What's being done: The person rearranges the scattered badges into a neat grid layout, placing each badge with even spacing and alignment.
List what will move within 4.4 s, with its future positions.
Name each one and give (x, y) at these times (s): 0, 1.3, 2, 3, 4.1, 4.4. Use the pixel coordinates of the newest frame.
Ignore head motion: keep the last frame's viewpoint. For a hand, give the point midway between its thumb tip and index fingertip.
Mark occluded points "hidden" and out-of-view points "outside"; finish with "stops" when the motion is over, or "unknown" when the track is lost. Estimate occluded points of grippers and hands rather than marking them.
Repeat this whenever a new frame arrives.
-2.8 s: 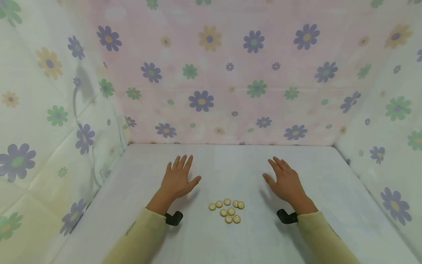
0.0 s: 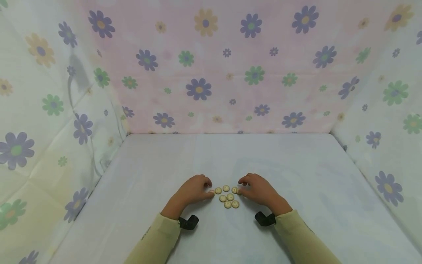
round cream badge: hidden (210, 190) (206, 184) (199, 172) (191, 164) (191, 164)
left hand: (208, 191) (206, 191) (203, 185) (195, 173) (187, 164) (187, 163)

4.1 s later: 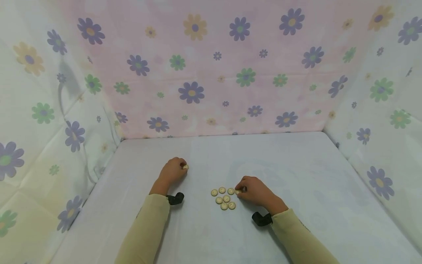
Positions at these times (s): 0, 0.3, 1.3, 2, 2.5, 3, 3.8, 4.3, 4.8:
left hand: (182, 167) (182, 166) (180, 166) (180, 166) (183, 166) (187, 170) (194, 175) (202, 181) (207, 186)

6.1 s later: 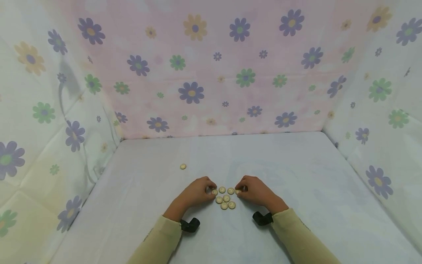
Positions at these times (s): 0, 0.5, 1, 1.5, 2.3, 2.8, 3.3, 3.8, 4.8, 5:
round cream badge: (215, 192) (214, 192) (214, 191) (210, 187) (202, 180) (198, 178) (191, 173) (184, 170) (174, 166) (175, 165)
left hand: (212, 193) (212, 192) (210, 191) (207, 188) (199, 181) (195, 178) (188, 173) (180, 171) (171, 166) (172, 165)

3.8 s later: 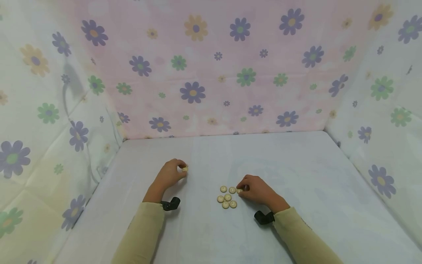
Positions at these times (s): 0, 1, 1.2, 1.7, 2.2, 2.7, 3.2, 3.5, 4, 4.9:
round cream badge: (185, 169) (175, 165) stops
left hand: (182, 170) (173, 165) (174, 165) (175, 165) (174, 166) (174, 166) (176, 163) (181, 163) (186, 166) (200, 175)

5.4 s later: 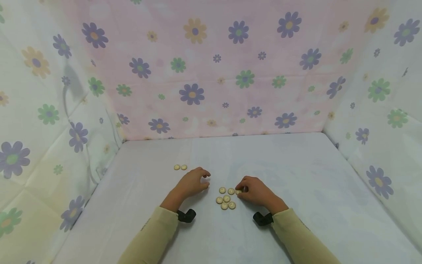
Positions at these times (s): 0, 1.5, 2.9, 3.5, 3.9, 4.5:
round cream badge: (222, 190) (222, 189) (222, 188) (216, 183) (210, 181) (201, 179)
left hand: (205, 180) (218, 190) (217, 190) (213, 185) (207, 182) (199, 180)

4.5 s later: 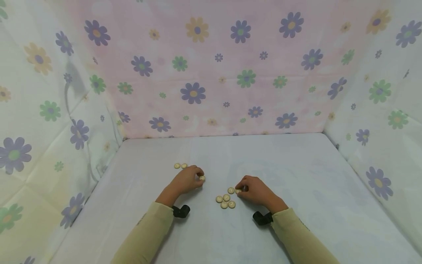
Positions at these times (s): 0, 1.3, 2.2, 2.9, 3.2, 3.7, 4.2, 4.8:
round cream badge: (202, 178) (187, 176) (178, 174) (172, 173) (172, 171) (170, 168) stops
left hand: (199, 179) (183, 176) (174, 176) (169, 174) (167, 172) (167, 169) stops

